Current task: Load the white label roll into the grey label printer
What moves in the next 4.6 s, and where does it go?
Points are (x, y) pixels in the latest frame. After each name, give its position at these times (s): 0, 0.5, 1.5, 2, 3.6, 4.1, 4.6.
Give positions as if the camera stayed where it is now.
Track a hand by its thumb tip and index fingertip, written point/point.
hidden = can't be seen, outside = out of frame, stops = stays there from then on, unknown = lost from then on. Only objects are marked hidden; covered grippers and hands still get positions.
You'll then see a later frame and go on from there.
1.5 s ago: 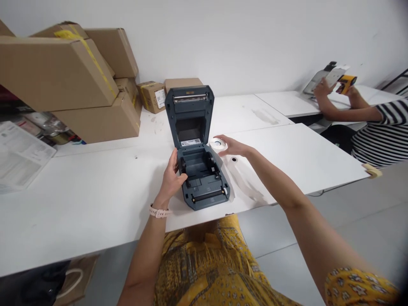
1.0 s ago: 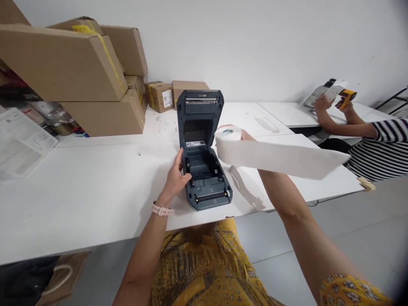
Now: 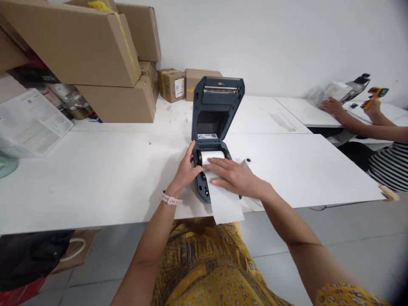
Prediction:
grey label printer: (214, 149) (214, 149) (214, 149) (214, 150) (220, 158) (219, 157) (223, 159)
left hand: (202, 167)/(195, 140) (205, 165)/(197, 141) (182, 127)/(177, 116) (193, 81)/(209, 80) (255, 207)/(279, 176) (260, 208)/(279, 175) (251, 209)/(257, 177)
right hand: (211, 182)/(204, 167) (209, 206)/(205, 181) (228, 218)/(221, 190) (271, 68)/(235, 71) unknown

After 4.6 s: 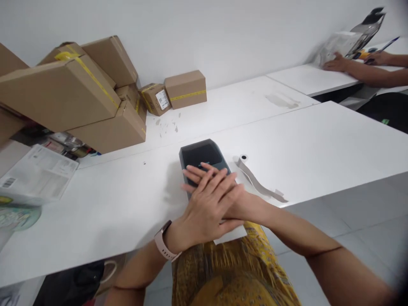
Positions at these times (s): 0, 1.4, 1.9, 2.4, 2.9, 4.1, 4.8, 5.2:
grey label printer: (205, 170) (206, 177) (206, 177) (206, 177) (205, 179) (199, 158) (196, 162) (196, 162)
large white label roll: (204, 168) (204, 168) (204, 168) (204, 168) (204, 168) (204, 168) (203, 169) (228, 134)
left hand: (244, 221)/(243, 184) (225, 225)/(223, 253) (192, 223)/(201, 240) (188, 209)/(182, 191) (197, 216)/(182, 194) (196, 175)/(180, 150) stops
right hand: (198, 204)/(194, 176) (229, 204)/(217, 188) (205, 200)/(212, 192) (234, 203)/(231, 180) (243, 197)/(234, 172) (203, 115)/(203, 93) (201, 181)/(191, 163) (220, 142)/(211, 117)

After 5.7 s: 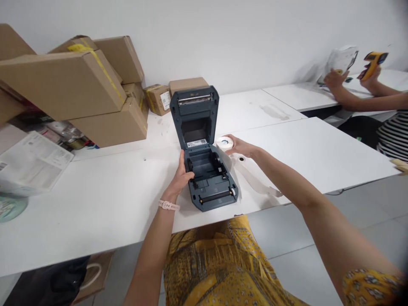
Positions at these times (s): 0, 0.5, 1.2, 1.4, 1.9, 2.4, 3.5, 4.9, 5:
small white paper roll: (241, 161) (241, 161) (221, 165) (208, 174) stops
right hand: (223, 154)/(220, 139) (245, 160)/(240, 151) (220, 173)/(212, 160) (203, 179)/(198, 169) (203, 175)/(197, 174) (204, 174)/(200, 175) (206, 188)/(197, 176) (208, 190)/(204, 183) (207, 190)/(204, 183)

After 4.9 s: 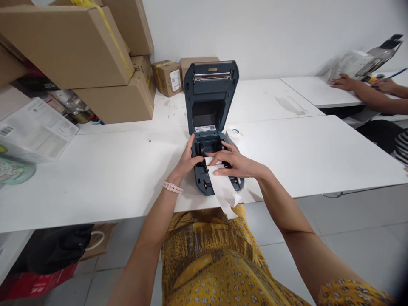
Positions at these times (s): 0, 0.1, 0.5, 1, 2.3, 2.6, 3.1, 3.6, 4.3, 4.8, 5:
grey label printer: (211, 139) (211, 139) (211, 139) (211, 139) (216, 158) (217, 153) (219, 153) (218, 158) stops
left hand: (205, 157)/(194, 133) (205, 157)/(194, 133) (205, 156)/(194, 133) (195, 143)/(195, 134) (189, 141)/(191, 134) (245, 166)/(242, 149) (232, 187)/(231, 170) (226, 196)/(230, 218) (220, 205)/(218, 222) (203, 192)/(193, 170) (208, 194)/(197, 169)
right hand: (213, 175)/(210, 168) (213, 175)/(210, 168) (214, 180)/(207, 164) (252, 58)/(237, 47) (205, 174)/(195, 155) (208, 174)/(195, 157) (210, 169)/(201, 154) (222, 170)/(212, 160) (225, 175)/(220, 170) (221, 183)/(220, 170) (235, 189)/(241, 162)

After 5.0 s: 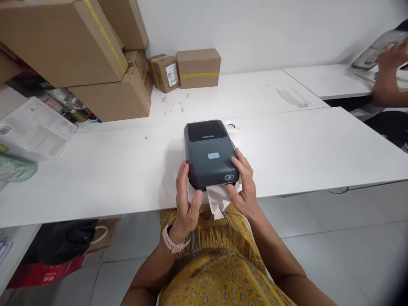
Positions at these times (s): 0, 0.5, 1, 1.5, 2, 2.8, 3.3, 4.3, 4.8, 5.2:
grey label printer: (210, 155) (207, 139) (205, 138) (205, 138) (205, 138) (205, 138) (205, 138) (205, 138) (208, 138) (209, 149)
large white label roll: (231, 128) (231, 128) (231, 128) (231, 128) (231, 128) (231, 130) (225, 117) (205, 149) (205, 149) hidden
small white paper roll: (208, 157) (208, 157) (208, 157) (208, 156) (251, 142) (240, 148) stops
left hand: (198, 191)/(187, 166) (193, 144)/(181, 125) (199, 153)/(185, 132) (196, 154)/(181, 129) (195, 153)/(185, 131) (195, 154)/(185, 130) (195, 155)/(185, 130) (192, 157)/(190, 134) (213, 169)/(216, 160) (231, 212)/(236, 186)
right hand: (226, 186)/(231, 159) (224, 100)/(238, 50) (206, 122)/(202, 119) (204, 160)/(196, 153) (250, 145)/(251, 139) (231, 140)/(229, 123) (219, 133)/(212, 119) (221, 47)/(214, 38) (233, 96)/(207, 88) (232, 157)/(209, 141)

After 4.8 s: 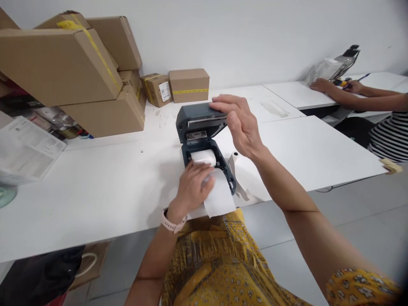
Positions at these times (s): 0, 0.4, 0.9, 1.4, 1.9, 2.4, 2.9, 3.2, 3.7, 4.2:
grey label printer: (206, 150) (207, 160) (207, 164) stops
left hand: (213, 179)/(215, 170) (234, 220)/(236, 194) (199, 208)/(202, 191) (207, 185)/(185, 164) (198, 208)/(197, 209) (218, 206)/(216, 224) (212, 209)/(209, 221) (211, 210)/(209, 220) (181, 193)/(188, 202) (174, 163)/(180, 174)
right hand: (231, 115)/(207, 107) (233, 167)/(211, 154) (226, 195)/(216, 179) (229, 195)/(217, 182) (230, 195)/(216, 184) (229, 192)/(215, 186) (214, 185)/(209, 176) (212, 181)/(208, 175) (208, 182)/(209, 177) (207, 174)/(211, 178)

